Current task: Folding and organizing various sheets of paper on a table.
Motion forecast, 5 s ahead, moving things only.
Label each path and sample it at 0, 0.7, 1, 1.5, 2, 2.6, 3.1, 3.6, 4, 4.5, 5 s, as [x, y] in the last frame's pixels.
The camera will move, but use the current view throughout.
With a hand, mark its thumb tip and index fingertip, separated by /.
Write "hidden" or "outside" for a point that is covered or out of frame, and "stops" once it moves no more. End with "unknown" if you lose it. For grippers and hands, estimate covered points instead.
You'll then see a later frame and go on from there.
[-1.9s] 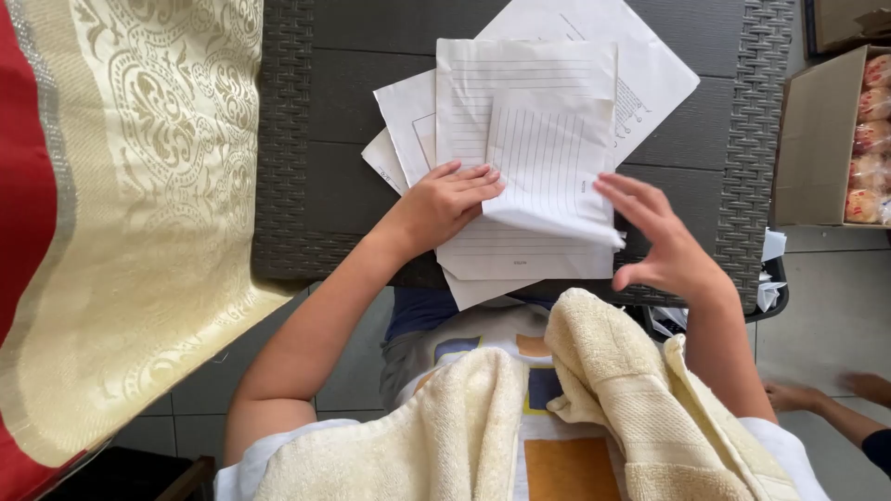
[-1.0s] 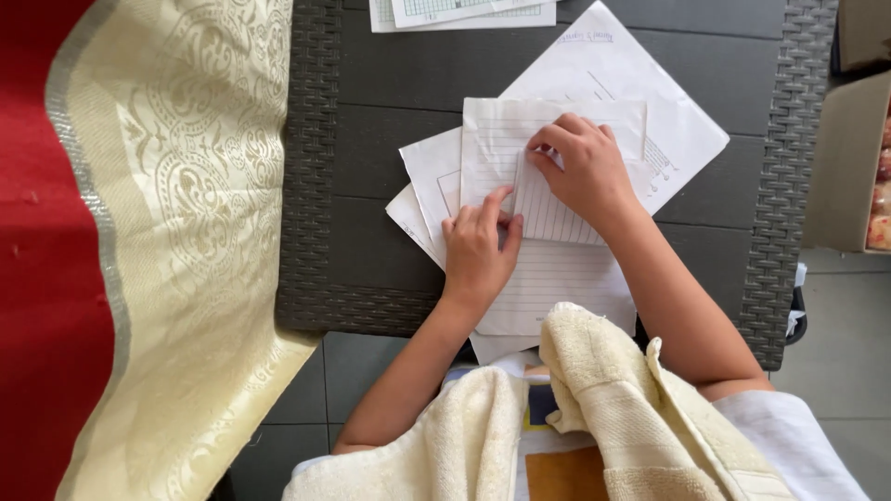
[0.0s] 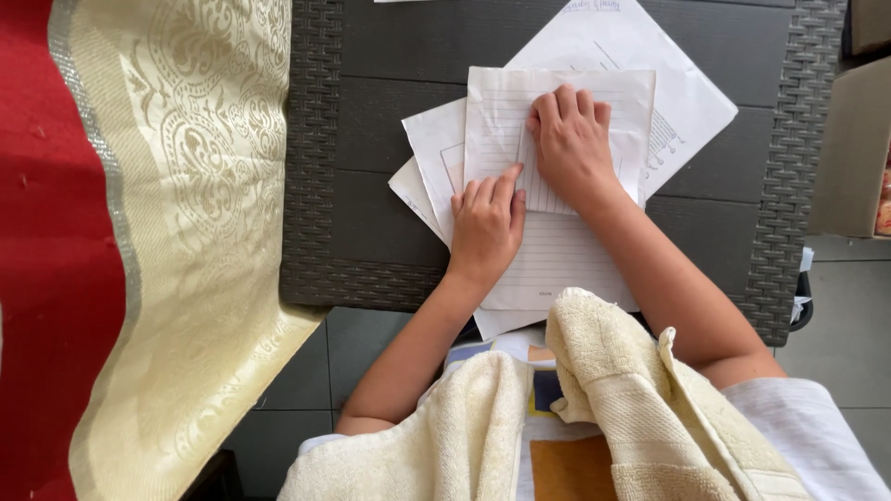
small folded lined paper: [568, 170] [568, 171] [569, 167] [574, 164] [578, 172] [576, 174] [588, 186] [586, 224] [574, 238] stops
left hand: [521, 195]/[519, 168] [505, 199]/[526, 166] [518, 191]/[528, 138] [521, 203]/[524, 119] [522, 204]/[523, 118] [523, 208]/[525, 121] [522, 202]/[525, 105] [556, 231]/[552, 181] [559, 234]/[549, 179] [536, 222]/[545, 184] [534, 225]/[545, 179]
right hand: [537, 119]/[539, 122] [539, 115]/[541, 117] [537, 110]/[539, 111] [543, 153]/[560, 105] [497, 269]/[523, 202] [590, 160]/[585, 139] [565, 152]/[587, 133] [625, 203]/[636, 191] [591, 221]/[579, 195] [566, 240]/[553, 209] [556, 250]/[537, 223]

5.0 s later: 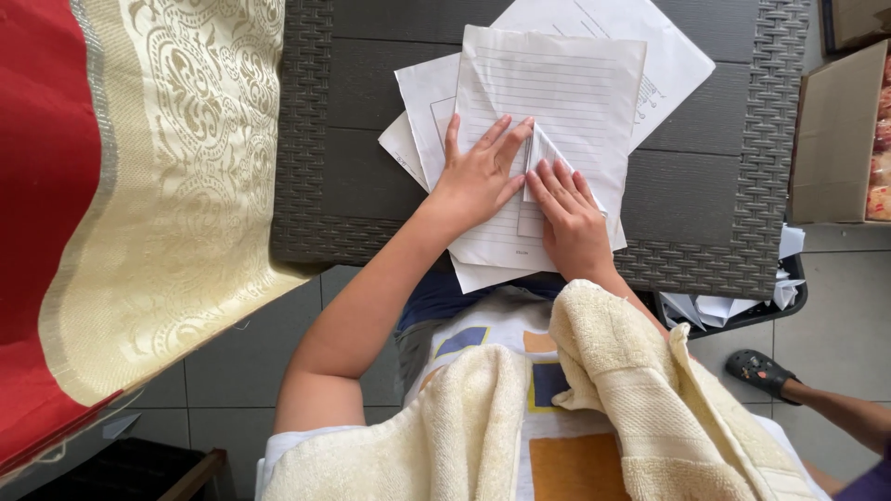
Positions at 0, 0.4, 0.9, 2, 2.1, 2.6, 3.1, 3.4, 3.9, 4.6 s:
small folded lined paper: [560, 192] [560, 192] [565, 183] [581, 183] [583, 182] [585, 180] [587, 180] [584, 178] stops
left hand: [524, 178]/[534, 129] [522, 179]/[535, 130] [527, 174]/[534, 124] [559, 187]/[584, 150] [558, 186]/[583, 150] [591, 182]/[583, 140] [612, 196]/[594, 133] [616, 201]/[596, 133] [582, 199]/[586, 131] [563, 239]/[562, 148]
right hand: [547, 205]/[527, 174] [544, 204]/[528, 174] [558, 188]/[563, 149] [630, 112]/[619, 127] [628, 113]/[619, 127] [627, 108]/[616, 121] [625, 104]/[616, 126] [622, 143]/[625, 168] [620, 143]/[627, 172] [603, 149]/[617, 141]

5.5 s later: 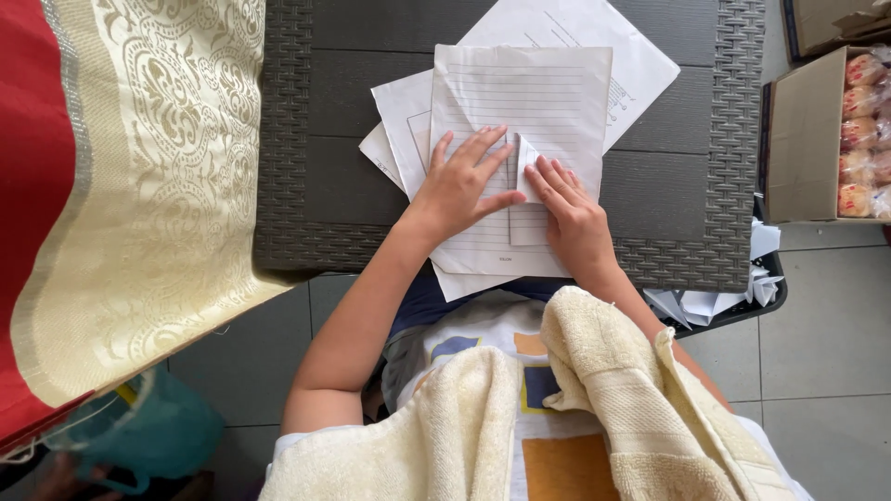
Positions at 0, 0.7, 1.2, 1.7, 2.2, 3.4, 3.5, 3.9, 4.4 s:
left hand: [524, 201]/[510, 149] [507, 204]/[505, 144] [521, 190]/[526, 145] [517, 197]/[521, 151] [518, 202]/[522, 151] [521, 213]/[517, 157] [521, 212]/[515, 163] [522, 214]/[515, 159] [521, 179]/[529, 155]
right hand: [551, 198]/[525, 169] [539, 213]/[514, 188] [540, 210]/[517, 186] [541, 212]/[515, 187] [543, 210]/[517, 185] [538, 190]/[563, 174] [537, 190]/[555, 173] [552, 209]/[542, 179] [573, 189]/[568, 161]

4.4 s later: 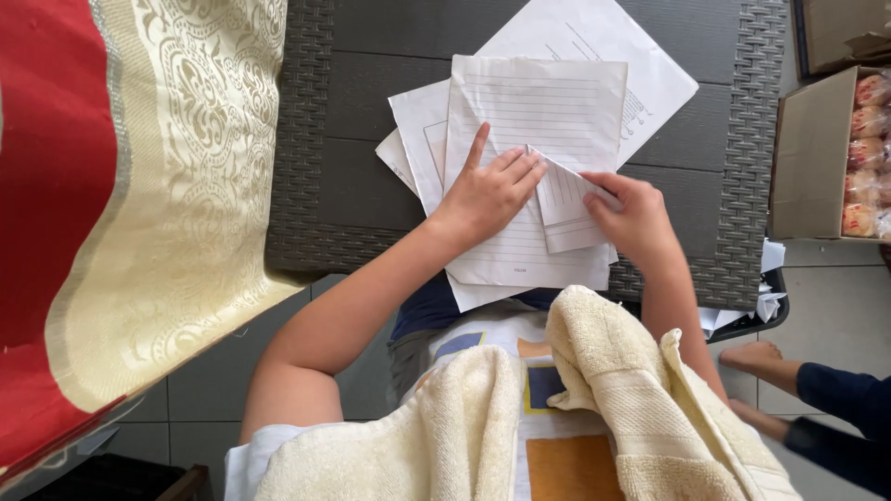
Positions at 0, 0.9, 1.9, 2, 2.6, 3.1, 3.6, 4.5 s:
small folded lined paper: [569, 203] [559, 210] [563, 213] [562, 209] [559, 208] [563, 208] [560, 214] [556, 216]
left hand: [536, 190]/[545, 167] [524, 158]/[520, 121] [533, 194]/[542, 168] [536, 193]/[543, 168] [530, 200]/[540, 171] [536, 188]/[543, 162] [555, 193]/[534, 154] [551, 210]/[558, 163]
right hand: [587, 202]/[583, 174] [563, 254]/[542, 208] [564, 243]/[554, 206] [562, 245]/[551, 209] [548, 246]/[539, 214] [551, 245]/[541, 214] [531, 295]/[547, 236] [533, 276]/[578, 225]

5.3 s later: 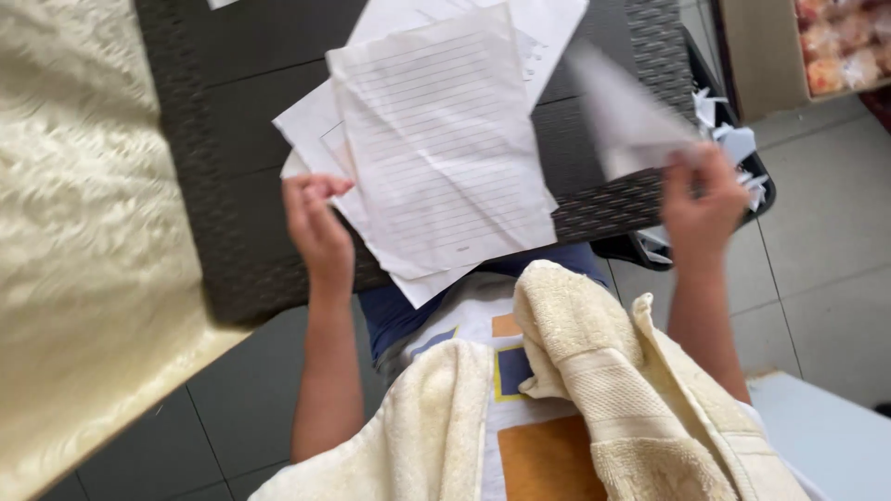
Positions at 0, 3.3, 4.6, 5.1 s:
large creased lined sheet: [443, 146] [409, 159] [467, 155] [471, 156]
left hand: [307, 190]/[329, 191] [302, 207]/[305, 219] [478, 190]/[457, 143] [489, 192]/[470, 142]

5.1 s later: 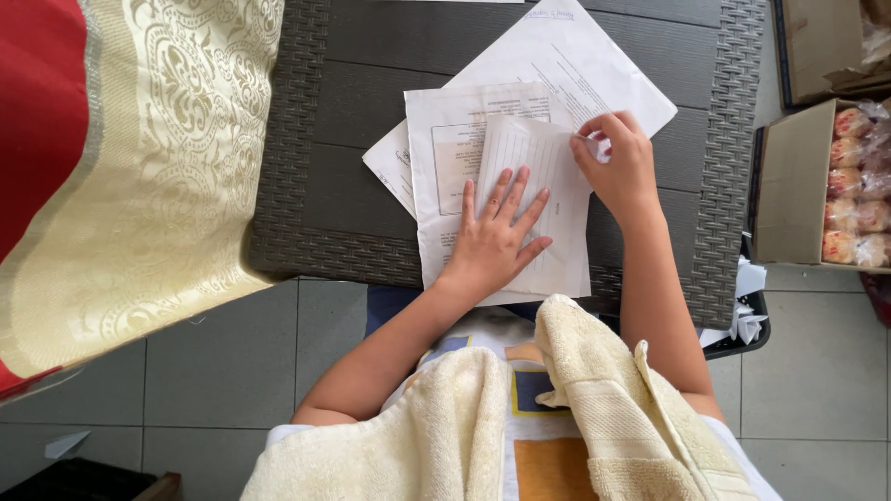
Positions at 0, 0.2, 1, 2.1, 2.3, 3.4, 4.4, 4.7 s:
large creased lined sheet: [532, 203] [525, 231] [557, 236] [557, 236] [554, 254] [547, 271] stops
left hand: [551, 240]/[549, 191] [542, 200]/[552, 142] [545, 201]/[553, 178] [554, 201]/[556, 193] [551, 207]/[555, 192] [542, 236]/[550, 223] [555, 240]/[551, 225] [554, 242]/[561, 227]
right hand: [571, 141]/[582, 135] [568, 154]/[573, 149] [557, 196]/[574, 160] [574, 187]/[575, 192] [573, 191]/[575, 201] [563, 228]/[562, 229] [570, 231]/[567, 231] [572, 231]/[570, 231]

